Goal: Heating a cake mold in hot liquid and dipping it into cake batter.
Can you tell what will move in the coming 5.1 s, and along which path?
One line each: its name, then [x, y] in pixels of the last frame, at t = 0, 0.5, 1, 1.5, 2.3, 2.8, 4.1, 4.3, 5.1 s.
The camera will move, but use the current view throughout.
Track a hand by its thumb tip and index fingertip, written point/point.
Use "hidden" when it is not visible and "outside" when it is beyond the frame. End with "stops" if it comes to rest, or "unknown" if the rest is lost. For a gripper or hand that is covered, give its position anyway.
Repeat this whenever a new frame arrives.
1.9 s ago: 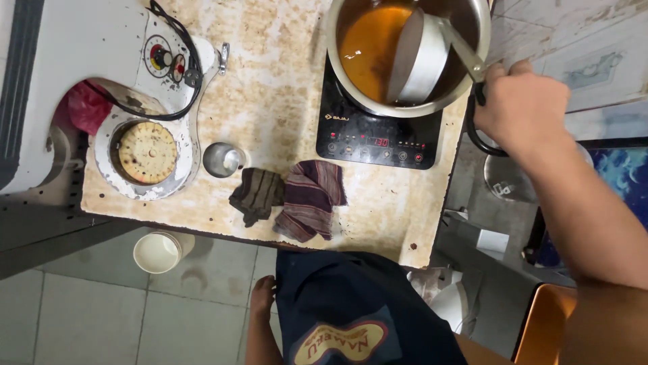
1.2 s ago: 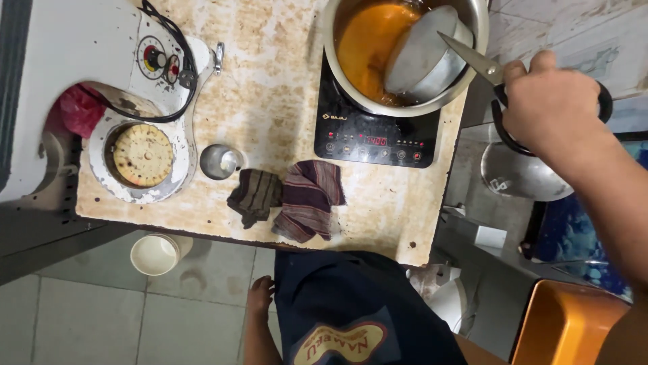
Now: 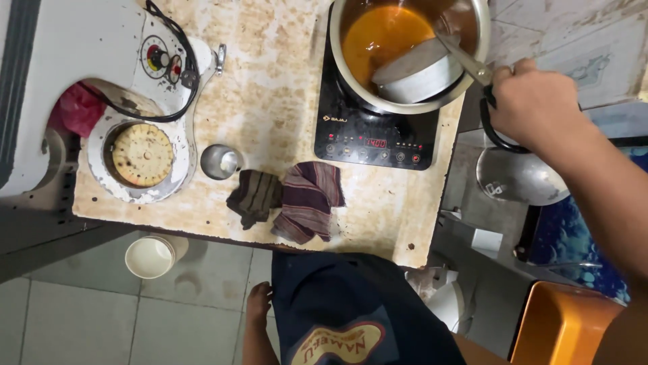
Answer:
black-handled scissors: [485, 78] [518, 145] [483, 128] [456, 101] [460, 57] [481, 102] [498, 53] [500, 50] [478, 50]
round aluminium cake mold: [417, 71] [420, 76] [418, 54] [410, 48] [411, 23] [428, 48] [432, 12] [436, 13] [434, 18]
left hand: [266, 282]/[268, 279] [266, 273]/[268, 271] [268, 273]/[270, 271] [271, 271]/[272, 269] [270, 270]/[271, 268] [270, 267]/[272, 265] [267, 271]/[268, 269] stops
right hand: [500, 104]/[508, 78] [505, 166]/[527, 152] [493, 139]/[479, 151] [451, 119]/[449, 122] [455, 76]/[451, 76] [473, 118]/[470, 117] [484, 74]/[479, 63] [486, 73]/[480, 63] [470, 72]/[466, 65]

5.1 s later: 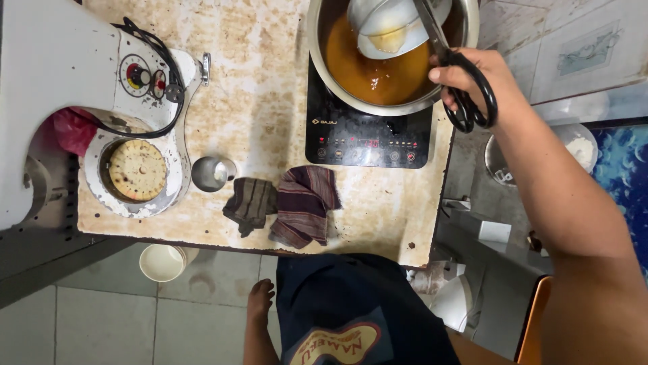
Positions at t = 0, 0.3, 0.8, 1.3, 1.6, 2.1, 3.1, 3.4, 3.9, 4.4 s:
black-handled scissors: [442, 51] [434, 50] [424, 46] [431, 47] [439, 83] [464, 112] [474, 91] [466, 103] [460, 110] [443, 93]
round aluminium cake mold: [397, 20] [391, 25] [380, 23] [387, 23] [389, 33] [374, 43] [391, 69] [383, 72] [383, 62] [385, 58]
right hand: [435, 73]/[433, 66] [426, 68]/[425, 65] [414, 64]/[415, 64] [428, 61]/[430, 77] [439, 92]/[437, 110] [461, 125]/[469, 138] [492, 116]/[486, 90] [487, 131]/[481, 101] [477, 134]/[471, 108] [473, 107]/[472, 99]

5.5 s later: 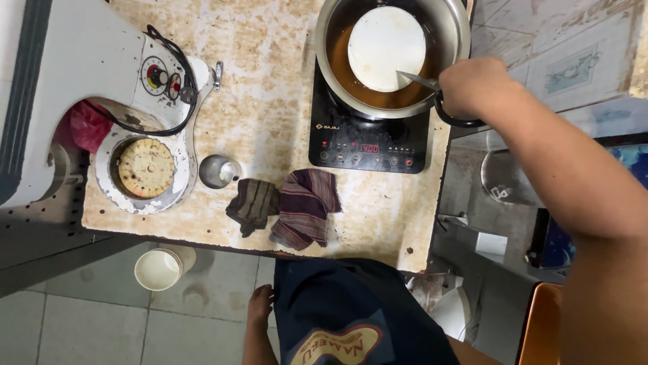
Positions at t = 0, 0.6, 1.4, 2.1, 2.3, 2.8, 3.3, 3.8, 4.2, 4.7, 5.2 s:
black-handled scissors: [437, 86] [428, 75] [443, 79] [415, 74] [413, 76] [415, 70] [419, 65] [422, 63] [416, 68] [410, 78] [430, 75]
round aluminium cake mold: [387, 49] [387, 47] [378, 41] [377, 38] [379, 40] [385, 42] [387, 44] [385, 44] [390, 44] [395, 45] [396, 50]
right hand: [459, 99]/[460, 94] [453, 83]/[452, 80] [466, 96]/[447, 73] [437, 84]/[429, 64] [432, 90]/[425, 68] [435, 86]/[428, 58] [441, 81]/[435, 54] [443, 85]/[435, 51] [438, 86]/[430, 56] [432, 94]/[425, 67] [452, 102]/[444, 67]

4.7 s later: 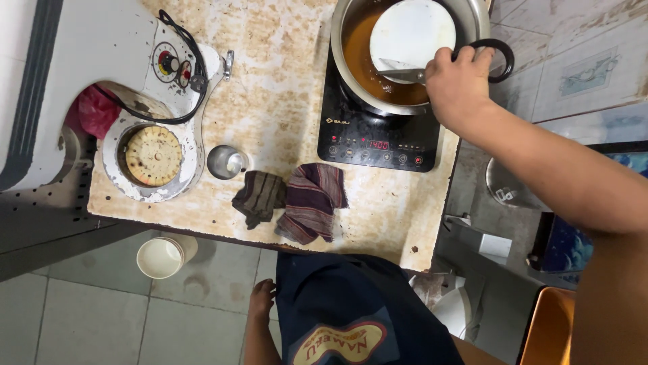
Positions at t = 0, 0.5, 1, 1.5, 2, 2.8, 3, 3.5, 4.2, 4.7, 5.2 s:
black-handled scissors: [425, 75] [447, 74] [479, 115] [443, 188] [463, 161] [446, 81] [453, 70] [474, 46] [487, 35] [463, 53] [443, 72]
round aluminium cake mold: [412, 41] [414, 45] [419, 60] [419, 60] [419, 60] [414, 46] [410, 44] [418, 32] [426, 25] [411, 33] [401, 45]
right hand: [447, 93]/[442, 65] [468, 102]/[463, 66] [463, 149]/[484, 116] [434, 208]/[433, 187] [458, 192]/[477, 157] [465, 99]/[459, 72] [474, 90]/[473, 62] [489, 80]/[495, 42] [497, 70]/[507, 38] [477, 87]/[482, 50] [465, 99]/[458, 62]

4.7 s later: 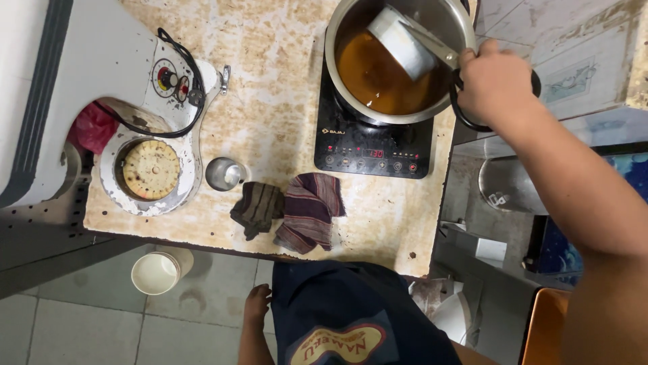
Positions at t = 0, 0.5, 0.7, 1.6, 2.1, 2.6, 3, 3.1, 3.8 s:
black-handled scissors: [454, 60] [436, 78] [429, 82] [430, 93] [437, 103] [468, 105] [464, 187] [455, 201] [435, 207]
round aluminium cake mold: [404, 43] [394, 54] [395, 56] [400, 50] [400, 49] [405, 52] stops
left hand: [266, 285]/[268, 283] [266, 284]/[266, 283] [266, 285]/[267, 283] [267, 285]/[268, 282] [266, 286]/[267, 284] [266, 286]/[267, 284] [288, 278]/[285, 280] [307, 257]/[303, 255] [360, 136]/[358, 127]
right hand: [468, 91]/[471, 57] [458, 102]/[449, 68] [452, 102]/[443, 75] [455, 106]/[443, 84] [462, 118]/[450, 98] [455, 132]/[471, 111] [447, 192]/[462, 180] [440, 208]/[455, 199] [425, 222]/[443, 210]

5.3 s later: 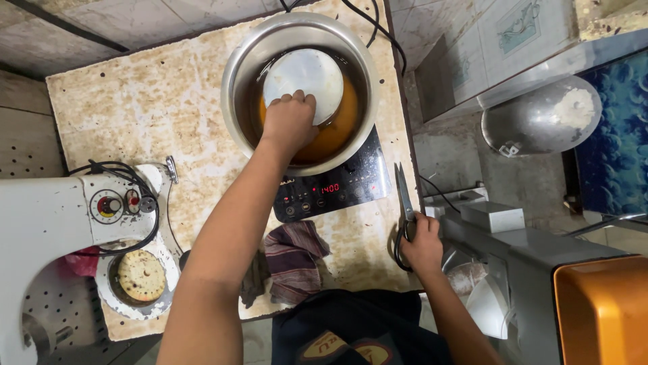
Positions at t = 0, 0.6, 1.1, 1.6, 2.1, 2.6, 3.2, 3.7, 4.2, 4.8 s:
black-handled scissors: [408, 213] [408, 214] [407, 212] [407, 212] [407, 213] [392, 241] stops
round aluminium cake mold: [304, 86] [302, 86] [302, 86] [302, 87] [303, 89] [303, 95] [302, 101] [301, 108] stops
large steel pot: [300, 94] [300, 94] [300, 94] [300, 94] [300, 94] [300, 94] [299, 109] [300, 115] stops
left hand: [313, 132]/[306, 109] [311, 128]/[303, 105] [311, 123]/[302, 101] [314, 126]/[306, 105] [313, 128]/[306, 110] [312, 129]/[307, 114] [309, 133]/[305, 119] [308, 138]/[302, 122] [306, 143]/[301, 124] [307, 147]/[305, 130]
right hand: [399, 234]/[417, 212] [399, 233]/[417, 213] [400, 235]/[417, 213] [399, 234]/[416, 213] [399, 237]/[417, 212] [381, 175]/[387, 164] [356, 149]/[368, 126] stops

